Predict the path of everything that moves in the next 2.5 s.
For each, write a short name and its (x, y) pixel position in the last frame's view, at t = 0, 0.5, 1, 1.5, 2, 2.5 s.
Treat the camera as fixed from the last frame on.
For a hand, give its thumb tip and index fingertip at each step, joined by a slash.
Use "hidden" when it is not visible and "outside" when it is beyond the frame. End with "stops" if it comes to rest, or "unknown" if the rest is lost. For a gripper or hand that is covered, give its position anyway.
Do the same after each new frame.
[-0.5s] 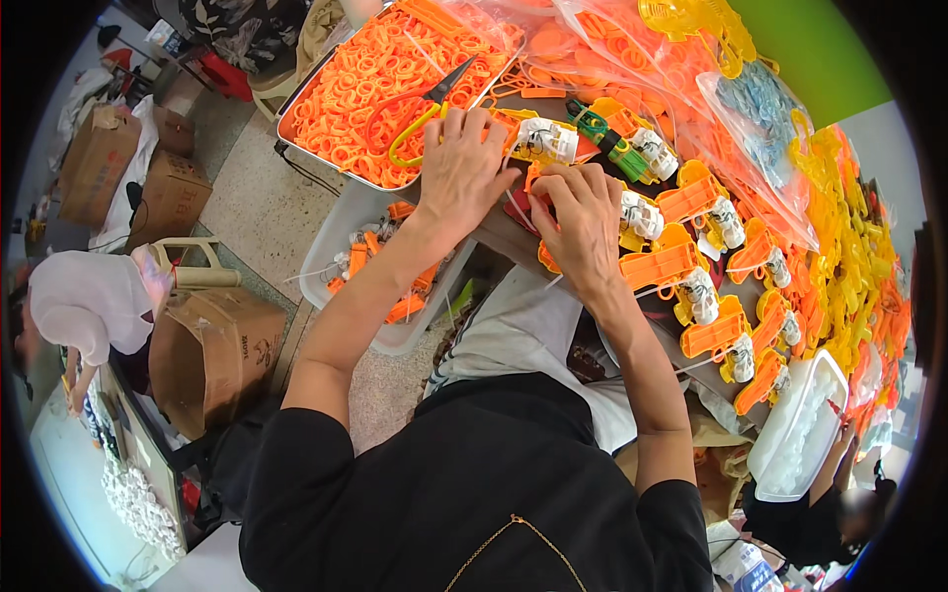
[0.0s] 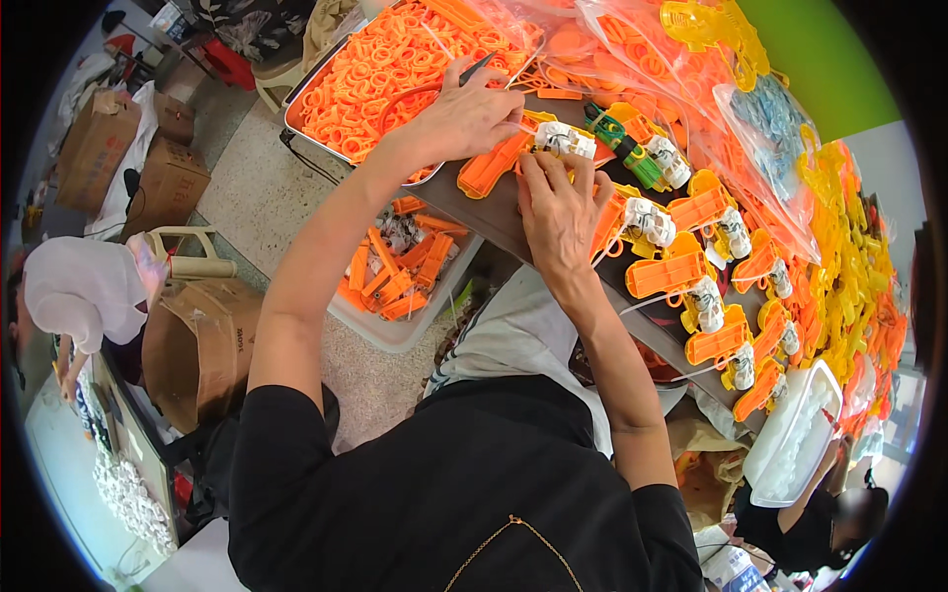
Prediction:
green and black plastic toy: (625, 147) (625, 147) (625, 147) (625, 139) (602, 86) (560, 83)
left hand: (514, 136)/(505, 121) (529, 153)/(509, 124) (536, 160)/(514, 132) (509, 159)/(497, 139) (508, 169)/(489, 148) (513, 170)/(492, 154)
right hand: (525, 180)/(526, 154) (528, 196)/(525, 165) (516, 196)/(516, 177) (620, 148)/(634, 127) (604, 80)/(597, 69) (543, 74)/(554, 51)

